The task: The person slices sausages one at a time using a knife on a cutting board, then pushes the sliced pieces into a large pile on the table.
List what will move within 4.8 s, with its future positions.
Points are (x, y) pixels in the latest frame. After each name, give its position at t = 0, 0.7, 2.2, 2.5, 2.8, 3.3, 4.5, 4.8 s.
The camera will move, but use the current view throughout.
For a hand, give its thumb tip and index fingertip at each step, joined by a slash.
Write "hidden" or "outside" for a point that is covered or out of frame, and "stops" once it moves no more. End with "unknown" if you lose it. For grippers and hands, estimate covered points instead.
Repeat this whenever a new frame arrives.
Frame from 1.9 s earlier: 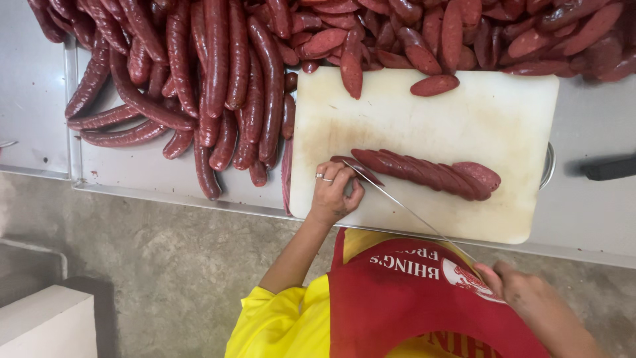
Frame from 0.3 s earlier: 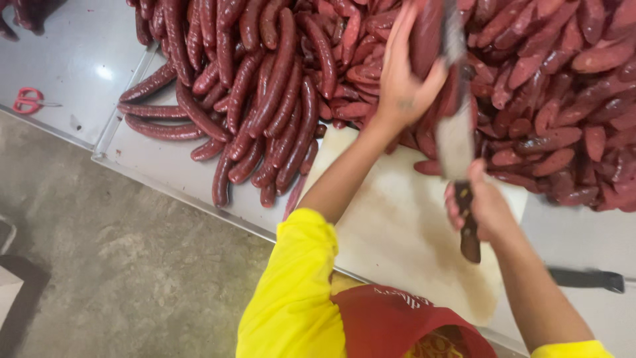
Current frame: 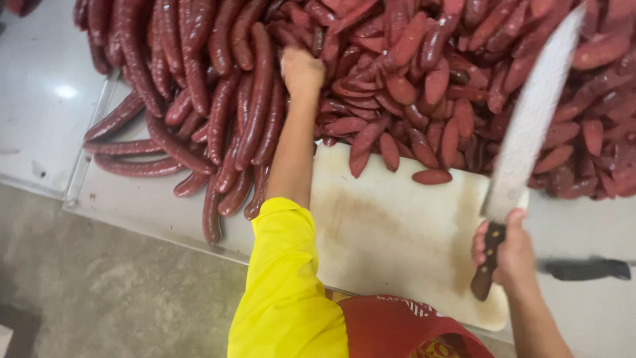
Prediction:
large kitchen knife with wooden handle: (521, 154) (500, 231) (424, 256) (422, 253) (447, 294) (441, 286) (457, 309) (393, 238)
short red sausage: (292, 48) (413, 246) (412, 239) (417, 240) (417, 240) (419, 241) (432, 245) (429, 243)
left hand: (325, 44)/(292, 44) (432, 260)/(417, 237) (428, 263)/(429, 260) (413, 257)/(418, 254) (414, 254)/(417, 250) (402, 247)/(406, 244) (409, 264)/(416, 260) (407, 261)/(414, 257)
right hand: (524, 207)/(483, 231) (527, 294)/(504, 309) (458, 299)/(466, 304) (468, 310)/(469, 304) (483, 335)/(495, 355) (483, 339)/(493, 345) outside (433, 280)/(445, 289)

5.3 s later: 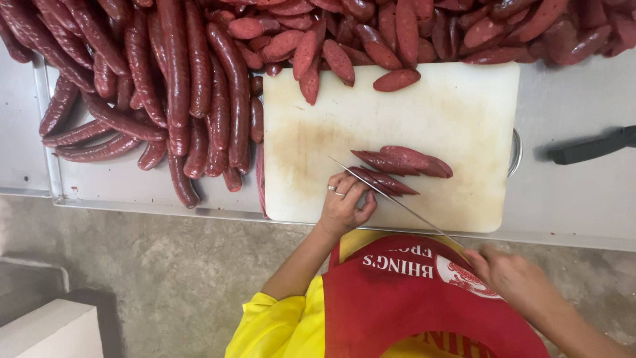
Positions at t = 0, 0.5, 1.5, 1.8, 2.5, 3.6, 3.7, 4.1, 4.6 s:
large kitchen knife with wooden handle: (412, 213) (387, 190) (408, 92) (501, 35) (509, 135) (459, 191) (419, 167) (471, 210) (406, 170)
short red sausage: (396, 170) (391, 168) outside hidden hidden hidden hidden hidden hidden
long red sausage: hidden hidden hidden hidden (200, 31) (385, 166) stops
left hand: (368, 192)/(368, 183) (363, 191)/(361, 187) (368, 21)/outside unknown
right hand: (469, 255)/(471, 248) (430, 218)/(433, 219) (441, 133)/(432, 172) (513, 125)/(476, 159) (536, 204)/(512, 220) (520, 226)/(534, 226) (478, 204)/(484, 199) (537, 254)/(548, 253) (468, 210)/(464, 201)

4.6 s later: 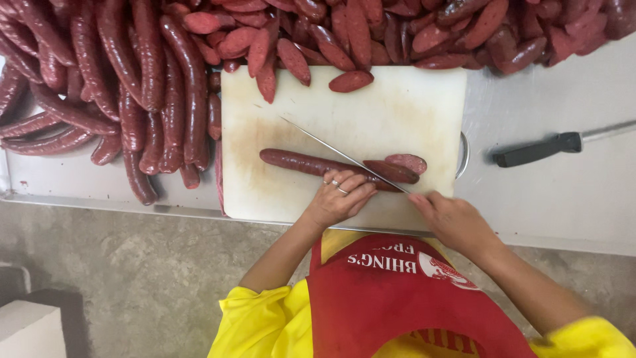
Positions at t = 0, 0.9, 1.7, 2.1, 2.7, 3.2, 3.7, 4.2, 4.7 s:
large kitchen knife with wooden handle: (368, 170) (417, 214) (369, 190) (368, 194) (335, 173) (312, 164) (369, 207) (353, 197) (442, 210)
long red sausage: (340, 170) (345, 169) (345, 170) (345, 172) (346, 171) (344, 167) (346, 167) (345, 168) (368, 167)
left hand: (373, 190)/(373, 185) (357, 187)/(351, 179) (335, 188)/(331, 182) (321, 185)/(315, 178) (305, 182)/(303, 174) (301, 181)/(300, 174) (295, 179)/(290, 172) (291, 178)/(285, 171) (351, 158)/(325, 139)
right hand: (425, 209)/(423, 200) (461, 251)/(478, 252) (407, 220)/(424, 223) (413, 232)/(419, 225) (391, 216)/(380, 197) (355, 198)/(369, 199) (409, 244)/(424, 247) (391, 213)/(409, 241) (474, 227)/(468, 261)

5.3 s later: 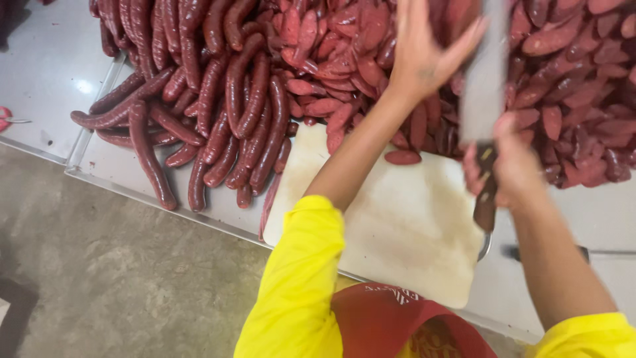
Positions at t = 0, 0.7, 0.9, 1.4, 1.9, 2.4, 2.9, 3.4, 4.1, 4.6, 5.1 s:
large kitchen knife with wooden handle: (485, 99) (472, 200) (462, 183) (465, 199) (442, 275) (417, 263) (448, 301) (402, 245) (395, 243) (361, 215) (412, 278)
long red sausage: (146, 157) (146, 157) (151, 165) (373, 204) (387, 226) (383, 224) (383, 226) stops
left hand: (470, 41)/outside (166, 155)/(142, 151) (169, 167)/(157, 167) (362, 225)/(352, 193) (411, 257)/(417, 246) (412, 260)/(411, 252) (409, 255)/(410, 249) (400, 253)/(402, 246) (386, 246)/(387, 239) (383, 246)/(385, 239) (374, 241)/(375, 234)
right hand: (512, 124)/(476, 165) (483, 236)/(451, 257) (475, 237)/(448, 259) (481, 264)/(458, 279) (495, 327)/(500, 332) (461, 305)/(470, 317) outside (440, 294)/(436, 279) (433, 291)/(433, 282) (403, 266)/(409, 263) (445, 314)/(454, 321)

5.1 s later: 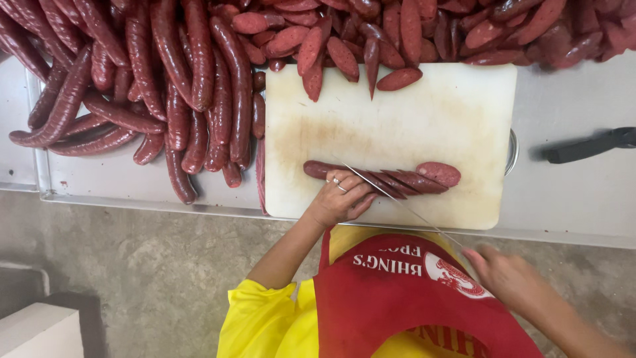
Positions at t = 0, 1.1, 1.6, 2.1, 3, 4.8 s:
large kitchen knife with wooden handle: (422, 219) (374, 183) (338, 164) (394, 214) (472, 207) (515, 114)
long red sausage: (382, 179) (390, 177) (389, 176) (386, 177) (395, 176) hidden
left hand: (373, 194)/(371, 188) (350, 187)/(350, 180) (346, 188)/(346, 183) (332, 184)/(330, 179) (362, 158)/(346, 137) outside
right hand: (463, 250)/(474, 253) (429, 227)/(422, 213) (387, 203)/(401, 208) (440, 252)/(455, 254) (507, 230)/(498, 265) (513, 177)/(477, 197)

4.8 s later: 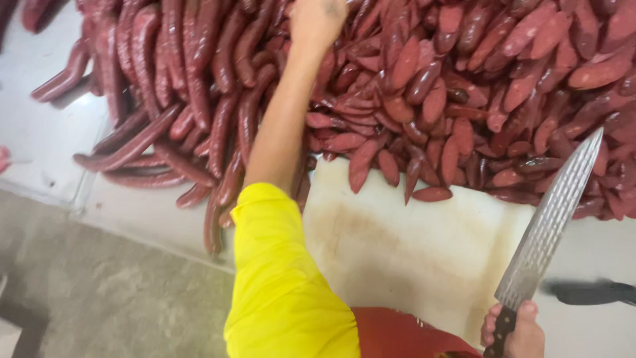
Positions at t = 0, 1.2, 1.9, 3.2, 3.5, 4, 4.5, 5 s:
large kitchen knife with wooden handle: (537, 244) (535, 272) (487, 321) (465, 322) (390, 249) (440, 304) (420, 289) (362, 237)
red sausage: hidden (411, 256) (393, 257) (396, 261) (396, 257) stops
left hand: outside/(333, 1) (413, 270)/(404, 242) (431, 284)/(431, 279) (410, 280)/(409, 275) (408, 280)/(409, 274) (393, 272)/(393, 266) (377, 265)/(374, 260) (375, 266)/(374, 260)
right hand: (534, 303)/(497, 313) (550, 347)/(519, 354) outside outside (429, 291)/(439, 296) outside (472, 353)/(463, 326) (401, 282)/(413, 291)

